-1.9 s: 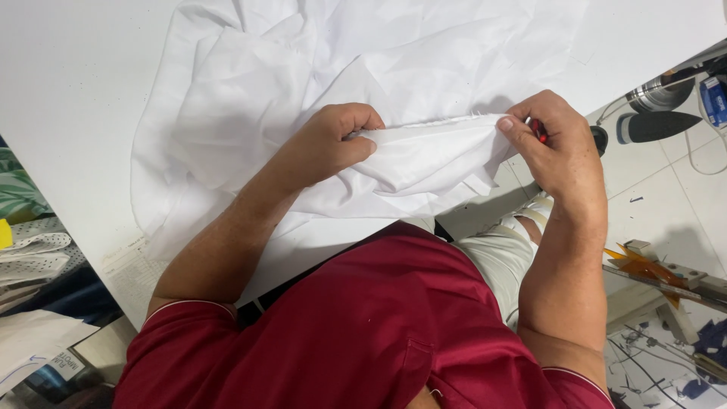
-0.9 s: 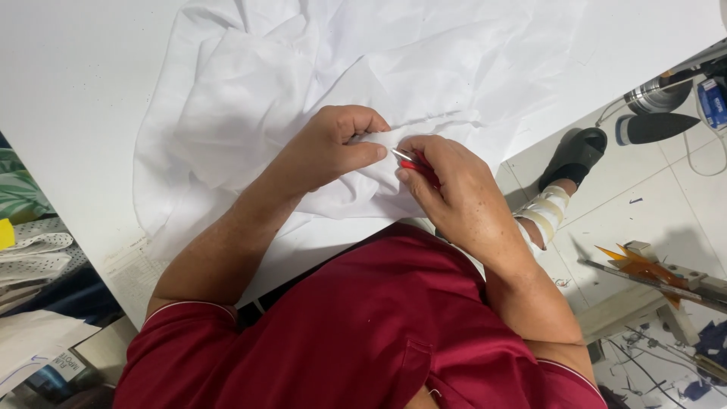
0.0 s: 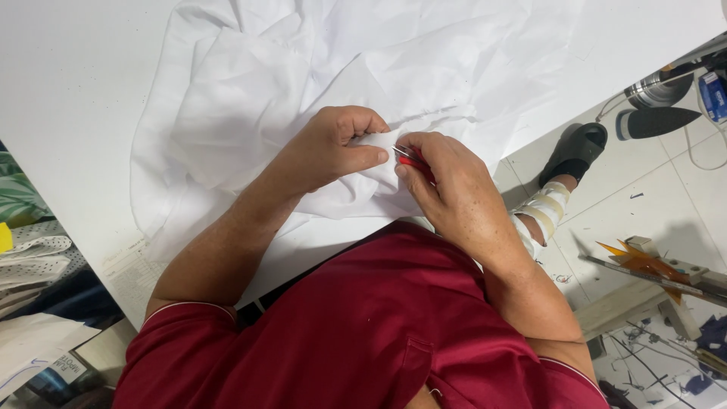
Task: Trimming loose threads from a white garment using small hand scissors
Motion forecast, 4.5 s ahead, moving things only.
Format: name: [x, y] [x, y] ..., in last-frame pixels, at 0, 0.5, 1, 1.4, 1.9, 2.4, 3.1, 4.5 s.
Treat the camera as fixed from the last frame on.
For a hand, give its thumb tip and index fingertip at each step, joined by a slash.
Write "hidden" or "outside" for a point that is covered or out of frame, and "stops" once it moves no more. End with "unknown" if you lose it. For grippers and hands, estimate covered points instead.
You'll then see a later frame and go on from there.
small red-handled thread scissors: [416, 162] [416, 165] [416, 165] [415, 164] [419, 162] [421, 163] [422, 162] [439, 153]
right hand: [400, 166]/[402, 148] [401, 168]/[401, 148] [402, 168]/[402, 148] [402, 168]/[401, 148] [402, 174]/[401, 152] [408, 169]/[407, 148] [408, 166]/[407, 145] [420, 158]/[424, 138]

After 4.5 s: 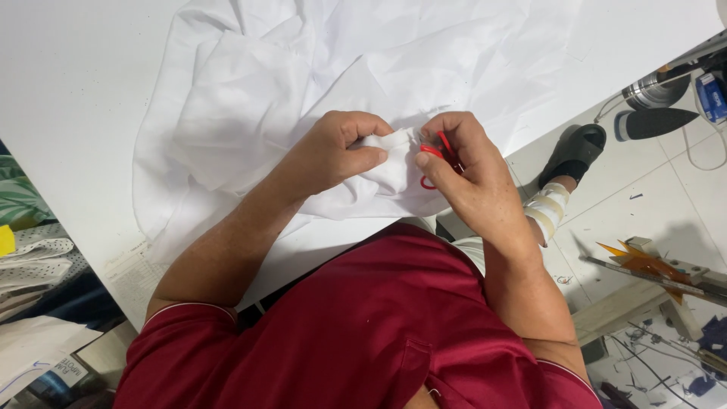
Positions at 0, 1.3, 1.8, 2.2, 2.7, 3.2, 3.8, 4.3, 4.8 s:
small red-handled thread scissors: [438, 153] [425, 163] [423, 161] [426, 156] [427, 164] stops
left hand: [382, 160]/[396, 151] [378, 163]/[390, 152] [381, 160]/[391, 158] [383, 159]/[391, 160] [385, 160]/[389, 163] [381, 164]/[394, 159] [381, 165]/[398, 158] [386, 164]/[399, 161] [385, 161]/[390, 165]
right hand: [420, 158]/[423, 138] [410, 167]/[411, 146] [410, 172]/[408, 147] [410, 166]/[411, 143] [411, 170]/[413, 145] [418, 171]/[417, 148] [420, 174]/[416, 151] [421, 171]/[416, 149] [415, 174]/[416, 149]

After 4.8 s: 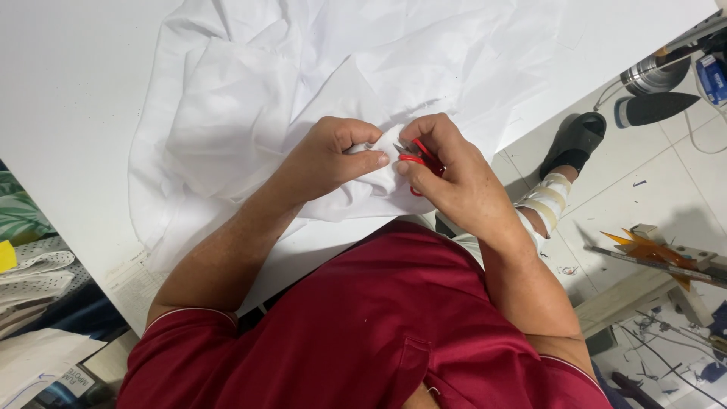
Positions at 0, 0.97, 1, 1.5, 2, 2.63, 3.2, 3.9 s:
left hand: [375, 156]/[381, 160] [376, 158]/[379, 162] [376, 158]/[379, 162] [378, 159]/[388, 157] [380, 147]/[371, 171] [380, 146]/[347, 171] stops

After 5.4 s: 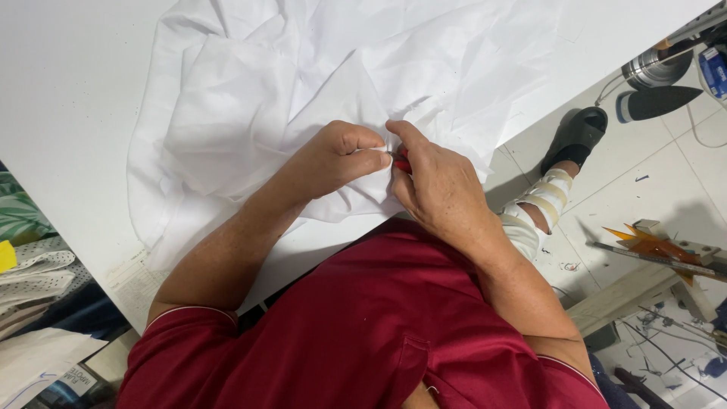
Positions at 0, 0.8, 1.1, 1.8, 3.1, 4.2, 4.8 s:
white garment: [334, 97] [331, 96] [326, 93] [277, 73] [320, 84] [311, 106] [309, 113]
small red-handled thread scissors: [402, 160] [440, 146] [443, 129] outside [448, 117] [443, 118] [401, 148]
left hand: [384, 158]/[354, 171] [382, 157]/[354, 171] [381, 152]/[361, 173] [373, 135]/[337, 142] [367, 146]/[372, 146] [378, 146]/[379, 129] [377, 142]/[378, 126]
right hand: [399, 168]/[391, 122] [403, 138]/[394, 132] [411, 129]/[405, 132] outside [404, 121]/[398, 104] [414, 109]/[421, 111] [386, 155]/[387, 137]

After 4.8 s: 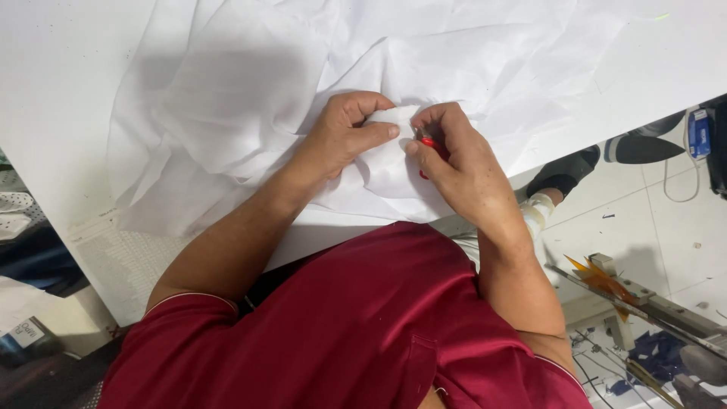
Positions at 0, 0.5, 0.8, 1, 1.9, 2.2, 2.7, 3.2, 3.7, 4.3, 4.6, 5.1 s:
left hand: [402, 132]/[404, 115] [400, 127]/[402, 115] [404, 130]/[404, 115] [403, 130]/[405, 117] [403, 135]/[405, 116] [402, 135]/[404, 118] [396, 133]/[398, 123] [399, 137]/[403, 125] [405, 132]/[409, 120] [394, 127]/[398, 129] [395, 127]/[400, 132] [403, 145]/[401, 142]
right hand: [412, 147]/[415, 129] [417, 139]/[413, 128] [413, 141]/[416, 124] [410, 140]/[415, 125] [416, 140]/[415, 125] [416, 141]/[415, 126] [407, 145]/[412, 115] [422, 151]/[427, 122] [418, 147]/[419, 128] [421, 145]/[422, 125] [416, 145]/[419, 124] [420, 147]/[428, 117]

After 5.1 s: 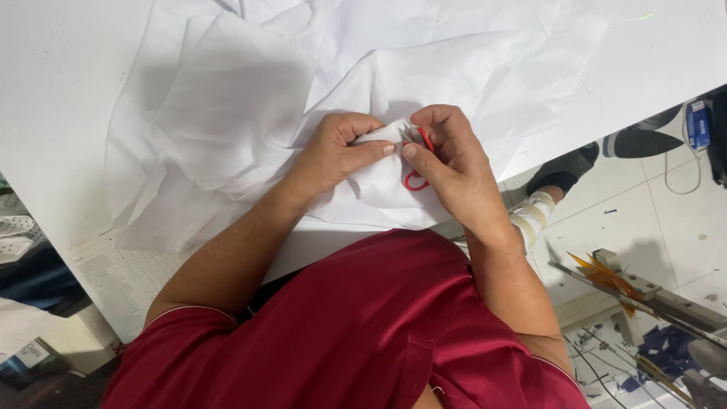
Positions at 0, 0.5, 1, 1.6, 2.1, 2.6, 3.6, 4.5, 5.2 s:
small red-handled thread scissors: [418, 148] [432, 143] [421, 149] [421, 150] [417, 149] [420, 147] [448, 131] [419, 150] [418, 149]
left hand: [392, 149]/[391, 146] [390, 145]/[394, 139] [383, 135]/[389, 137] [380, 134]/[385, 142] [383, 137]/[386, 148] [390, 151]/[387, 158] [396, 153]/[398, 146] [399, 144]/[400, 126] [394, 142]/[397, 131]
right hand: [408, 151]/[414, 121] [420, 145]/[424, 119] [408, 153]/[409, 133] [411, 151]/[409, 135] [407, 152]/[405, 131] [409, 152]/[415, 123] [427, 136]/[433, 99] [415, 156]/[413, 131] [412, 154]/[411, 132]

